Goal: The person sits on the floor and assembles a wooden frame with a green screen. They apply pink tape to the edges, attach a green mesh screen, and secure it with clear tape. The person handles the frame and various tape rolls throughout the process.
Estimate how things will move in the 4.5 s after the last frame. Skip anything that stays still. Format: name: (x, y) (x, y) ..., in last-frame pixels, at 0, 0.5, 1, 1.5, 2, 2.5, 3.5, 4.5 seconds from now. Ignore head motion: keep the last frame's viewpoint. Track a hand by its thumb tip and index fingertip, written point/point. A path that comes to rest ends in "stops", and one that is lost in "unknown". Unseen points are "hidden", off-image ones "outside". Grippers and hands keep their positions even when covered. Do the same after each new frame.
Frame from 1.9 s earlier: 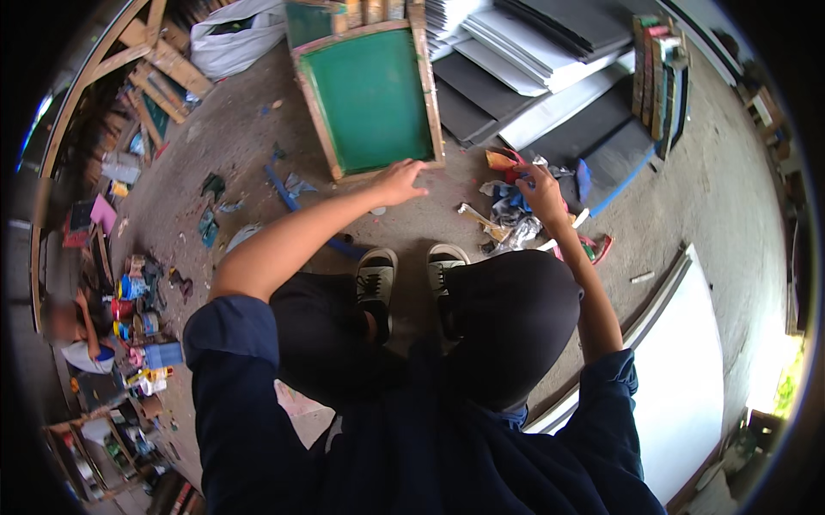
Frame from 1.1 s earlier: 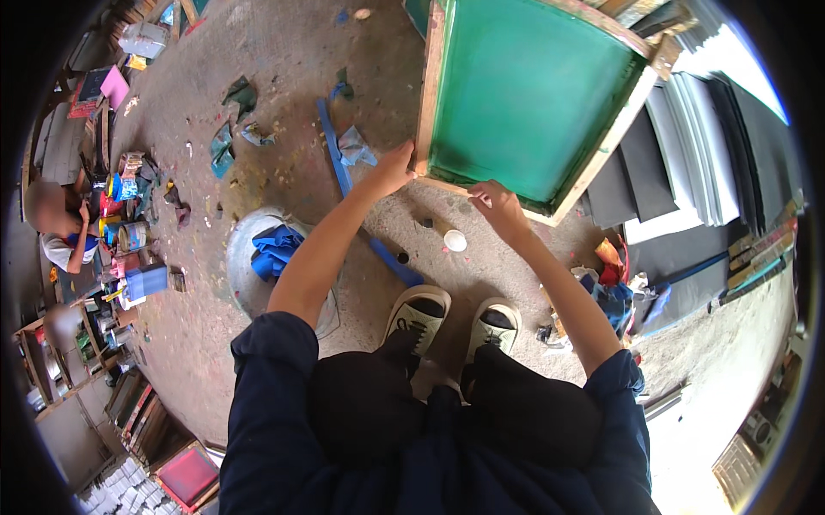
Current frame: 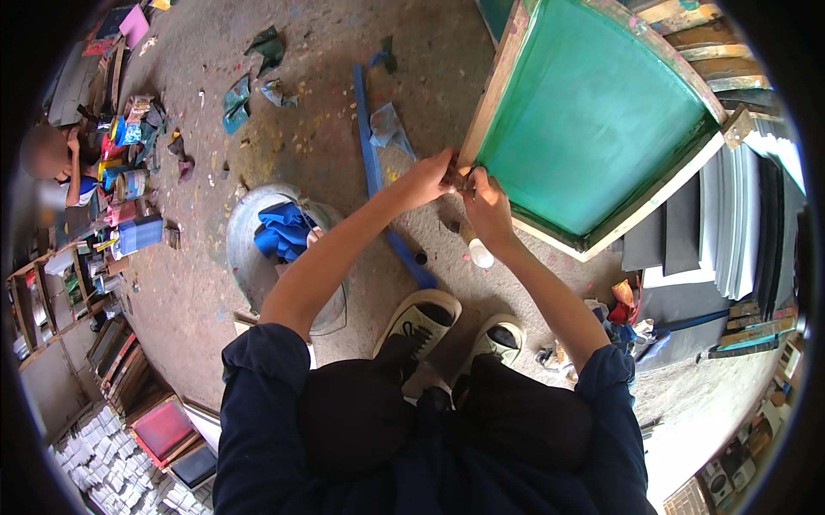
wooden frame with green screen: (593, 126) (593, 121) (587, 131) (587, 126) (588, 128) (586, 128) (614, 141) (633, 139)
left hand: (452, 186)/(456, 158) (452, 188)/(458, 159) (470, 170)/(467, 122) (473, 164)/(475, 123) (475, 168)/(473, 123) (482, 12)/(485, 11) outside outside
right hand: (467, 189)/(471, 179) (473, 194)/(469, 186) (538, 19)/(560, 36) (538, 2)/(550, 9) (540, 18)/(547, 16) (533, 4)/(554, 15) (535, 42)/(550, 46) (524, 44)/(535, 52)

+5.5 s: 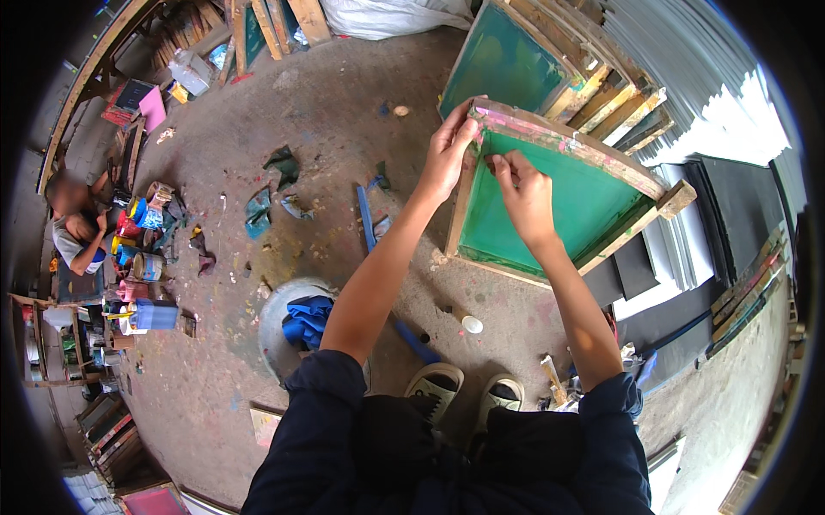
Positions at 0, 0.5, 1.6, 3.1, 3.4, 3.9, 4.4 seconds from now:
wooden frame with green screen: (554, 203) (555, 200) (552, 198) (611, 268) (604, 270) (594, 268) (588, 265)
left hand: (477, 119)/(479, 99) (480, 148)/(465, 145) (445, 122)/(449, 126) (604, 208)/(623, 159) (614, 193)/(596, 165) (601, 173)/(592, 156) (577, 163)/(578, 158)
right hand: (493, 165)/(499, 166) (490, 165)/(499, 148) (469, 145)/(491, 143) (645, 214)/(665, 176) (626, 202)/(655, 170) (604, 193)/(636, 162) (604, 186)/(637, 157)

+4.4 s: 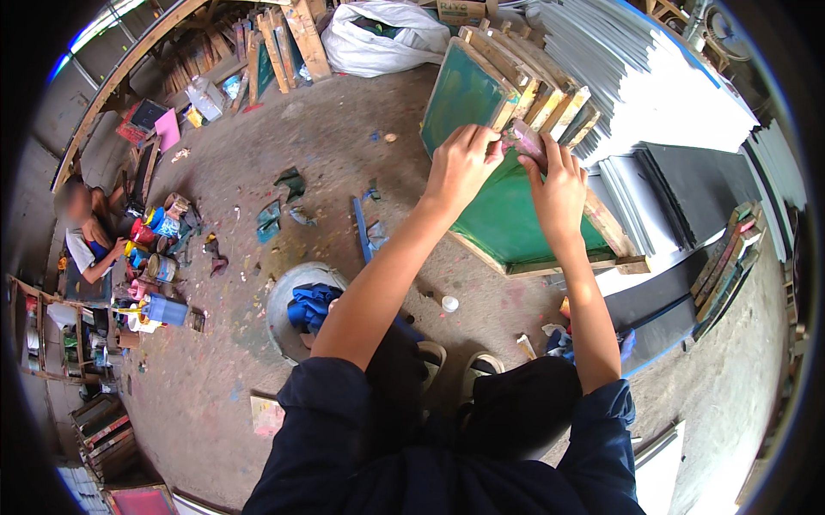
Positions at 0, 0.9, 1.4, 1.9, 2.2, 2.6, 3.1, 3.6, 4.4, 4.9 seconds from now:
left hand: (496, 144)/(492, 138) (494, 142)/(490, 134) (491, 136)/(487, 125) (492, 142)/(486, 134) (489, 141)/(479, 137) (488, 140)/(478, 135) (494, 142)/(491, 129) (497, 143)/(492, 136) (507, 135)/(500, 124) (493, 120)/(494, 128)
right hand: (522, 159)/(545, 135) (520, 157)/(544, 135) (517, 160)/(541, 136) (517, 158)/(543, 135) (513, 159)/(538, 136) (516, 157)/(540, 136) (519, 159)/(543, 136) (523, 162)/(549, 139) (529, 162)/(554, 141) (535, 171)/(560, 149)

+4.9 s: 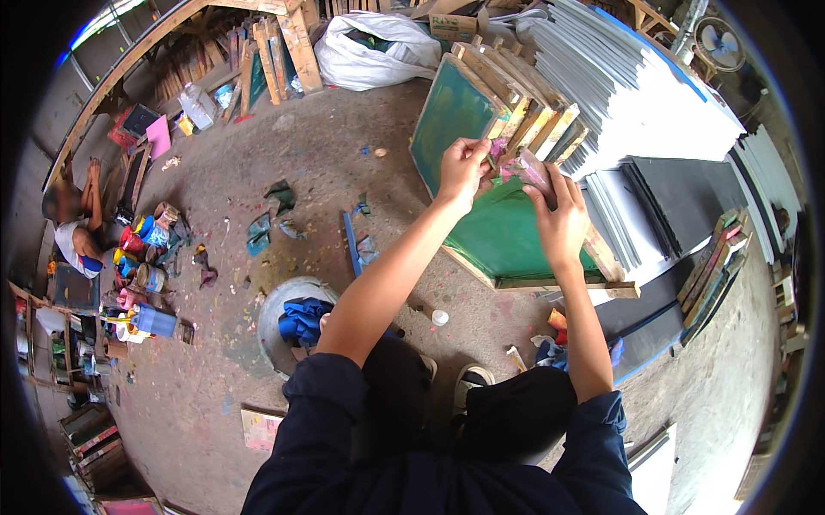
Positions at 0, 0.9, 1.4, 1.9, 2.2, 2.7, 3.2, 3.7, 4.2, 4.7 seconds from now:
wooden frame with green screen: (513, 234) (520, 229) (517, 231) (516, 230) (521, 231) (534, 240) (527, 237) (522, 229) (538, 229) (523, 237)
strip of clear tape: (495, 157) (489, 176) (482, 190) (484, 182) (503, 191) (419, 220) (463, 208) hidden hidden hidden
left hand: (486, 139)/(487, 146) (463, 155)/(460, 158) (466, 167)/(473, 164) (497, 180)/(470, 173) (503, 199)/(485, 200) (408, 220)/(406, 224) (452, 208)/(449, 198) (452, 232)/(467, 197) (458, 233)/(481, 199) (435, 246)/(460, 235)
right hand: (527, 189)/(551, 167) (542, 179)/(562, 160) (545, 183)/(565, 164) (541, 179)/(564, 163) (541, 188)/(570, 174) (611, 208)/(625, 199) (595, 196)/(613, 189) (580, 189)/(595, 164) (535, 203)/(549, 213) (523, 198)/(523, 227)

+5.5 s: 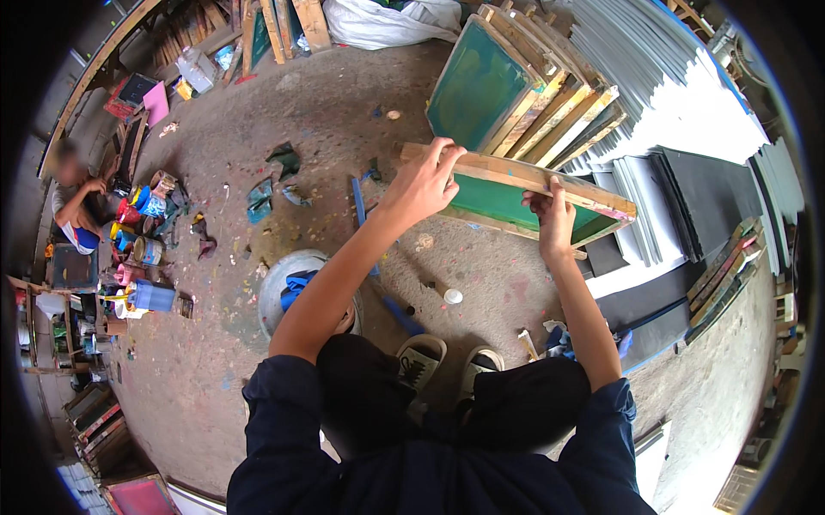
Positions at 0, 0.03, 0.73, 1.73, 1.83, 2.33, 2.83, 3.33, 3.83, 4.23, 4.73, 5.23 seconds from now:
wooden frame with green screen: (516, 201) (511, 200) (481, 206) (488, 242) (494, 240) (484, 248) (477, 242) (484, 232) (485, 205) (492, 201) (487, 196) (487, 196)
strip of clear tape: hidden hidden hidden hidden hidden (473, 219) (366, 185) (380, 142) (376, 153) (411, 154) (529, 214) (613, 322)
left hand: (447, 175)/(456, 155) (446, 173)/(454, 154) (391, 139)/(392, 139) (442, 181)/(445, 180) (455, 195)/(459, 185) (463, 226)/(458, 215) (333, 182)/(324, 183) (336, 166)/(340, 159) (354, 164)/(356, 151) (412, 173)/(410, 150) (510, 225)/(521, 202) (580, 314)/(600, 304)
right hand: (554, 179)/(535, 188) (550, 179)/(531, 188) (509, 183)/(490, 191) (526, 217)/(525, 218) (503, 222)/(514, 201) (489, 228)/(500, 207) (495, 235)/(506, 212) (509, 221)/(519, 202) (508, 183)/(503, 152) (522, 167)/(522, 146) (526, 227)/(538, 193) (636, 333)/(635, 330)

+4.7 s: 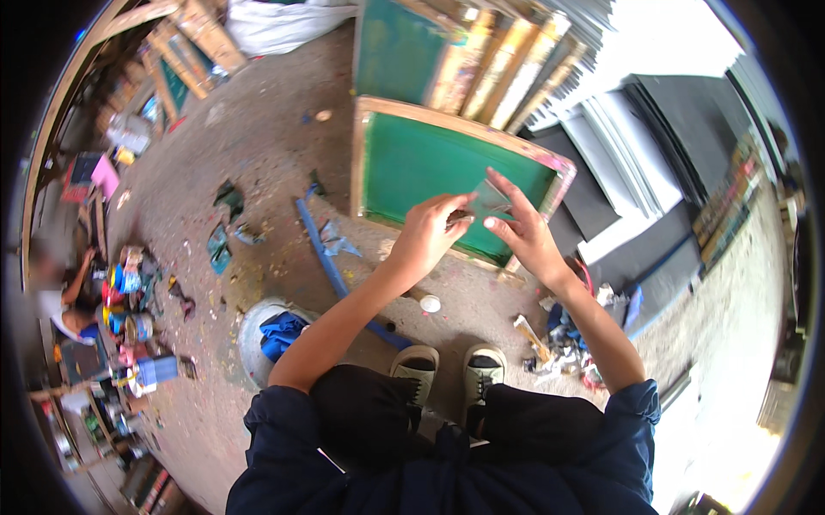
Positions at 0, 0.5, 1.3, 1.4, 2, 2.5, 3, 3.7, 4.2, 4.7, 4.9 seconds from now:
wooden frame with green screen: (445, 178) (445, 178) (445, 178) (445, 178) (445, 178) (445, 178) (445, 178) (455, 183) (450, 165) (439, 238) (397, 243)
strip of clear tape: (487, 201) (615, 307) (575, 316) (574, 327) (579, 332) (577, 330) hidden hidden hidden hidden hidden
left hand: (467, 220)/(473, 189) (572, 314)/(595, 299) (552, 313)/(567, 306) (560, 326)/(578, 320) (561, 330)/(567, 325) (559, 315)/(567, 309) (405, 236)/(409, 226) (359, 201)/(351, 190) (308, 210)/(289, 192) (189, 359)/(174, 289) (238, 381)/(172, 334)
right hand: (484, 224)/(492, 173) (645, 308)/(643, 304) (556, 339)/(590, 325) (553, 341)/(594, 329) (599, 346)/(623, 338) (620, 356)/(624, 348) (582, 289)/(579, 280) (533, 223)/(554, 202) (601, 190)/(607, 173) (679, 165)/(709, 156) (669, 115)/(684, 113)

